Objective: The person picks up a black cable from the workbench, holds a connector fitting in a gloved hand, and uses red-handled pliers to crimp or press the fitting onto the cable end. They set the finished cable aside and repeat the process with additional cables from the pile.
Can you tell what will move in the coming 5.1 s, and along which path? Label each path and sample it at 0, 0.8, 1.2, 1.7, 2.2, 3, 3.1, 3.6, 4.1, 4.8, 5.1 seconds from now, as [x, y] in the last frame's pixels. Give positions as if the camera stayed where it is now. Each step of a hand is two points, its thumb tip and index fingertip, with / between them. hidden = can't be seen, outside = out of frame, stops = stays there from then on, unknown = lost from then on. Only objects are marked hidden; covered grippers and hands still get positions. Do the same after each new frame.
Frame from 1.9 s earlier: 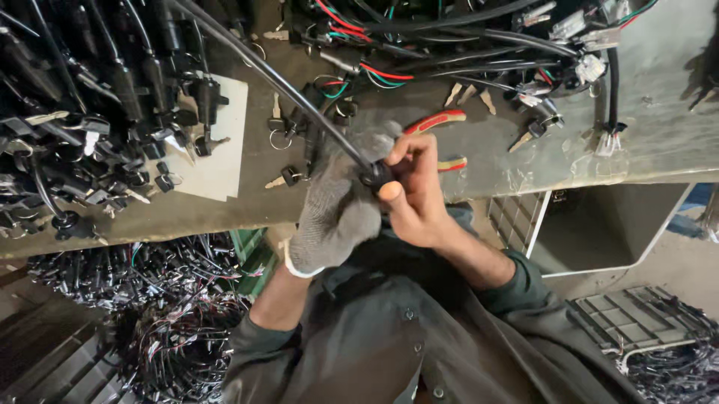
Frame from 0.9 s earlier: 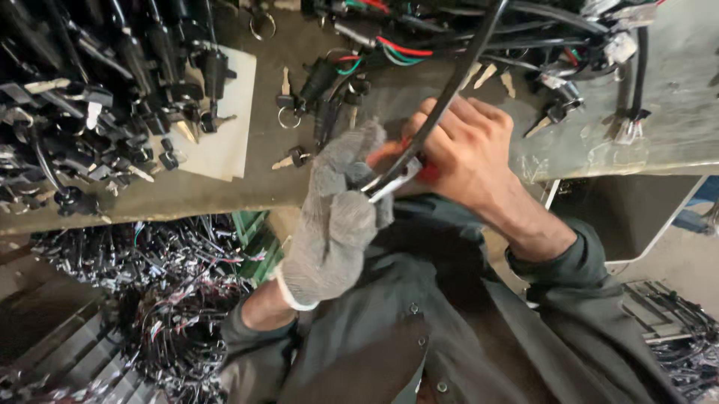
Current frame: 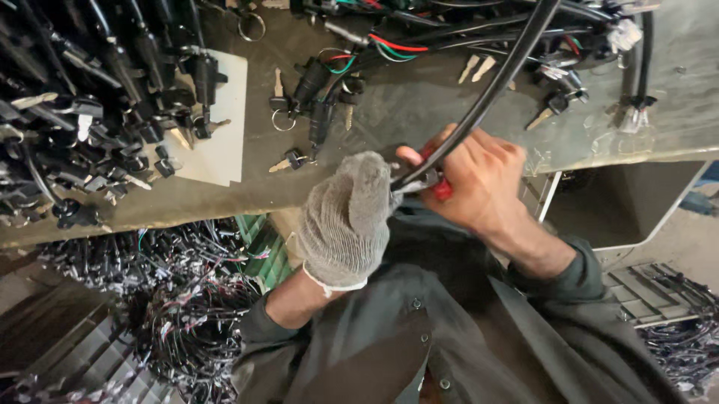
red and yellow pliers: [431, 180] [421, 175] [411, 124] [437, 118] stops
black cable with key switch: [472, 118] [454, 128] hidden hidden hidden hidden hidden hidden hidden hidden hidden
black cable with key switch: hidden hidden hidden outside [312, 191] [377, 210] [360, 202] [482, 275] [350, 91] [292, 174] [302, 139]
left hand: [383, 186]/[368, 158] [397, 217]/[383, 149] [156, 141]/[79, 90] [364, 160]/[343, 89] [353, 167]/[380, 164] [282, 176]/[314, 157] [314, 183]/[335, 154] [488, 286]/[500, 268] [334, 158]/[371, 131] [405, 187]/[377, 147] [407, 167]/[368, 116]
right hand: [399, 152]/[432, 156] [383, 165]/[404, 143] [394, 149]/[419, 87] [448, 82]/[446, 56] [376, 211]/[371, 198] [387, 212]/[372, 185] [382, 211]/[361, 183] [556, 337]/[537, 321] [437, 147]/[424, 101] [416, 172]/[397, 136] [410, 172]/[395, 131]

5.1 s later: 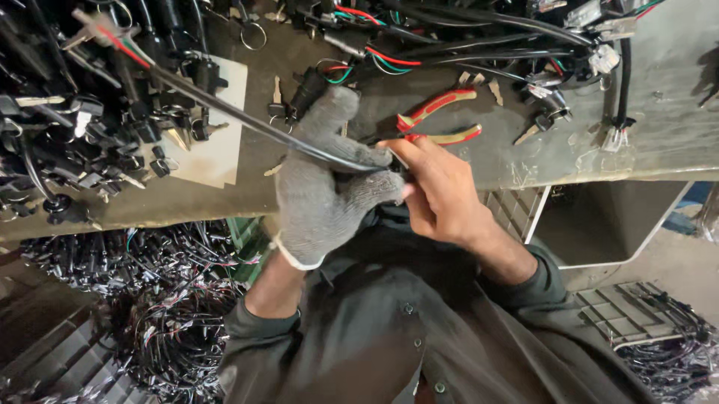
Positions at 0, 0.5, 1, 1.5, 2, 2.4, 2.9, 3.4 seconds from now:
red and yellow pliers: [427, 123] [427, 123] [427, 123] [421, 136] [416, 173] [408, 178] [403, 175] [409, 176]
black cable with key switch: [298, 146] [300, 150] [314, 128] [329, 94] [430, 134] [411, 129] [406, 111] [417, 107]
left hand: [397, 176]/[361, 126] [405, 208]/[409, 159] [396, 213]/[395, 192] [342, 173]/[349, 161] [370, 228]/[371, 173] [353, 227]/[341, 156] [389, 217]/[349, 159] [374, 195]/[350, 167]
right hand: [401, 182]/[388, 142] [401, 187]/[378, 171] [385, 205]/[368, 173] [407, 161]/[436, 119] [383, 165]/[400, 142] [385, 160]/[392, 137] [388, 173]/[393, 150] [378, 175]/[408, 157]

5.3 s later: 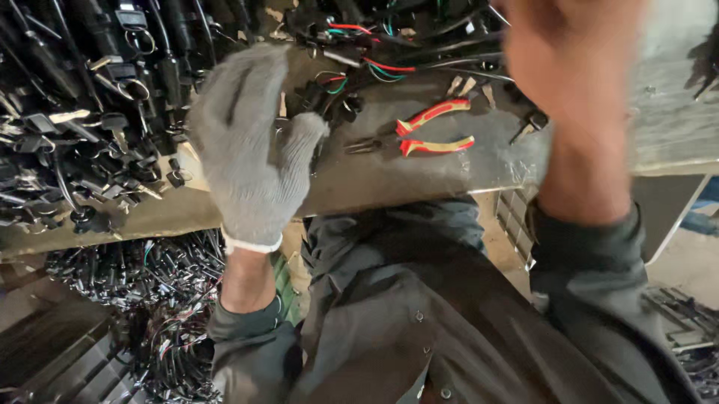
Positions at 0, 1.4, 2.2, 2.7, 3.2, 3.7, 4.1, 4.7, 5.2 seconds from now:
black cable with key switch: hidden [297, 202] [318, 108] [297, 202] [299, 172] [313, 138] [327, 154] [324, 137] [336, 89]
left hand: [326, 114]/[275, 49] [343, 217]/[350, 199] [341, 183]/[363, 146] [374, 196]/[350, 179] [384, 198]/[368, 173] [381, 171]/[355, 126] [401, 202]/[415, 155] [394, 198]/[399, 184] [343, 179]/[346, 155]
right hand: [498, 5]/[485, 3] [400, 213]/[406, 184] [379, 165]/[357, 104] [390, 174]/[378, 141] [396, 192]/[384, 156] [395, 177]/[381, 152] [396, 194]/[379, 180] [394, 204]/[379, 163] [399, 159]/[414, 114]

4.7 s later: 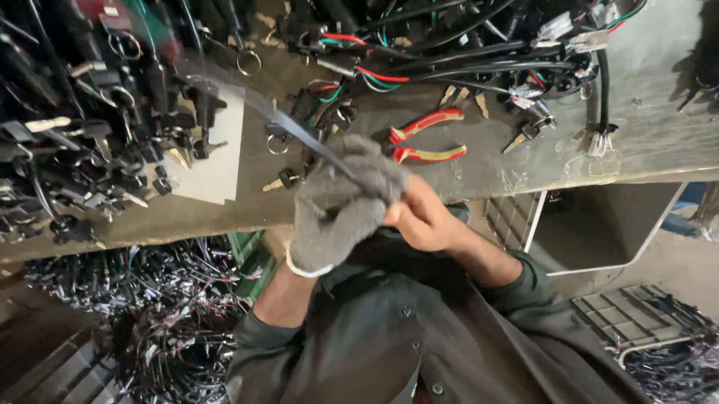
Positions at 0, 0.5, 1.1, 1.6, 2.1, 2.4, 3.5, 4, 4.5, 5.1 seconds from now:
red and yellow pliers: [413, 141] [402, 148] [383, 175] [387, 171] [400, 185] [402, 185] [397, 140] stops
black cable with key switch: [315, 144] [327, 98] [409, 131] [389, 122] [407, 116] [428, 112] hidden hidden hidden hidden
black cable with key switch: hidden hidden hidden hidden hidden hidden hidden [386, 45] [399, 116] [310, 302]
left hand: [384, 207]/[389, 193] [334, 187]/[336, 163] [330, 216]/[345, 173] [373, 211]/[329, 149] [375, 207]/[341, 170] [358, 193]/[346, 167] [213, 105]/[146, 50] [329, 104]/[303, 41] [365, 199]/[364, 163] [330, 188]/[332, 166]
right hand: [384, 210]/[369, 169] [389, 164]/[404, 121] [386, 163]/[369, 137] [368, 168]/[391, 150] [390, 180]/[407, 162] [399, 187]/[406, 162] [380, 81]/[394, 47] [389, 59]/[397, 50] [372, 154]/[396, 116] [336, 302]/[347, 290]

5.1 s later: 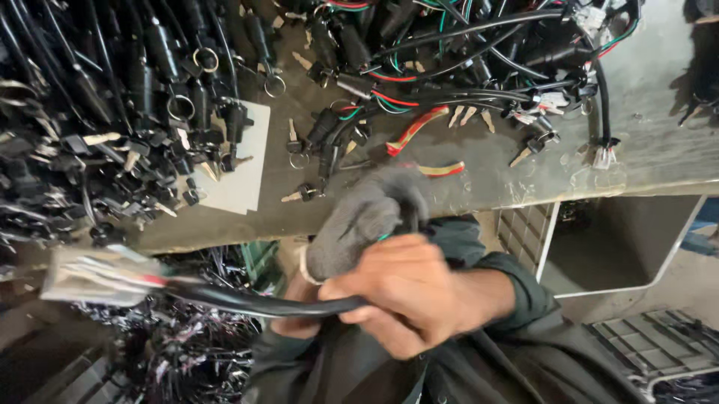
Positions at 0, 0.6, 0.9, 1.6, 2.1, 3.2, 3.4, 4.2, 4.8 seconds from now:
red and yellow pliers: [413, 153] [413, 153] [413, 153] [413, 153] [413, 153] [413, 153] [413, 153] [471, 169] [406, 192]
black cable with key switch: [326, 306] [425, 254] [489, 262] [286, 192] [286, 185] [318, 261] [326, 124] [396, 119] [414, 143]
left hand: [344, 201]/[346, 181] [414, 264]/[418, 235] [463, 292]/[476, 272] [363, 190]/[350, 164] [393, 209]/[372, 186] [402, 257]/[404, 229] [401, 204]/[405, 187] [360, 209]/[385, 179] [384, 247]/[367, 172]
right hand: [351, 302]/[361, 291] [446, 266]/[428, 243] outside/[609, 269] [394, 199]/[385, 176] [411, 195]/[393, 166] [417, 251]/[371, 217] [412, 215]/[392, 171] [462, 196]/[437, 183] [378, 195]/[401, 172]

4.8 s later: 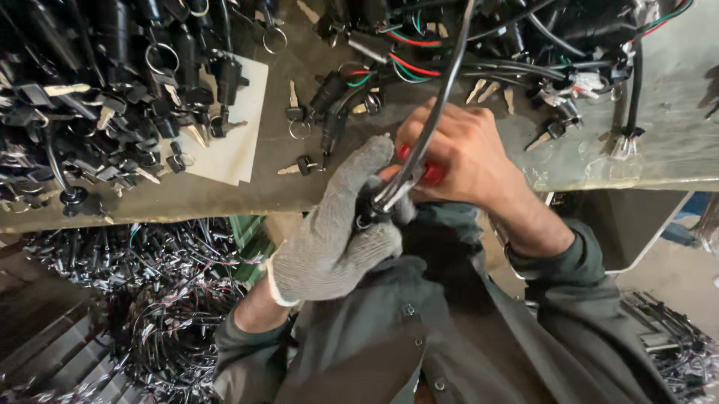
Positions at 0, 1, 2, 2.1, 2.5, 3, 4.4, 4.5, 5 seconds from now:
red and yellow pliers: [416, 171] [411, 178] [434, 134] stops
black cable with key switch: [433, 118] [441, 99] hidden hidden hidden hidden hidden hidden hidden
black cable with key switch: [472, 72] [472, 72] [465, 63] [465, 62] [462, 58] [455, 107] [554, 192] [498, 191] [296, 187]
left hand: [389, 230]/[377, 147] [387, 198]/[363, 144] [137, 111]/[63, 52] [173, 106]/[44, 65] [380, 115]/[364, 54] [415, 231]/[417, 211] [444, 229]/[453, 200] [390, 176]/[416, 153] [387, 186]/[372, 154]
right hand: [383, 171]/[410, 148] [398, 181]/[408, 153] [411, 119]/[431, 65] [416, 72]/[431, 31] [462, 80]/[444, 59] [466, 155]/[473, 124] [642, 190]/[632, 166] [560, 112]/[564, 73] [413, 173]/[403, 144]

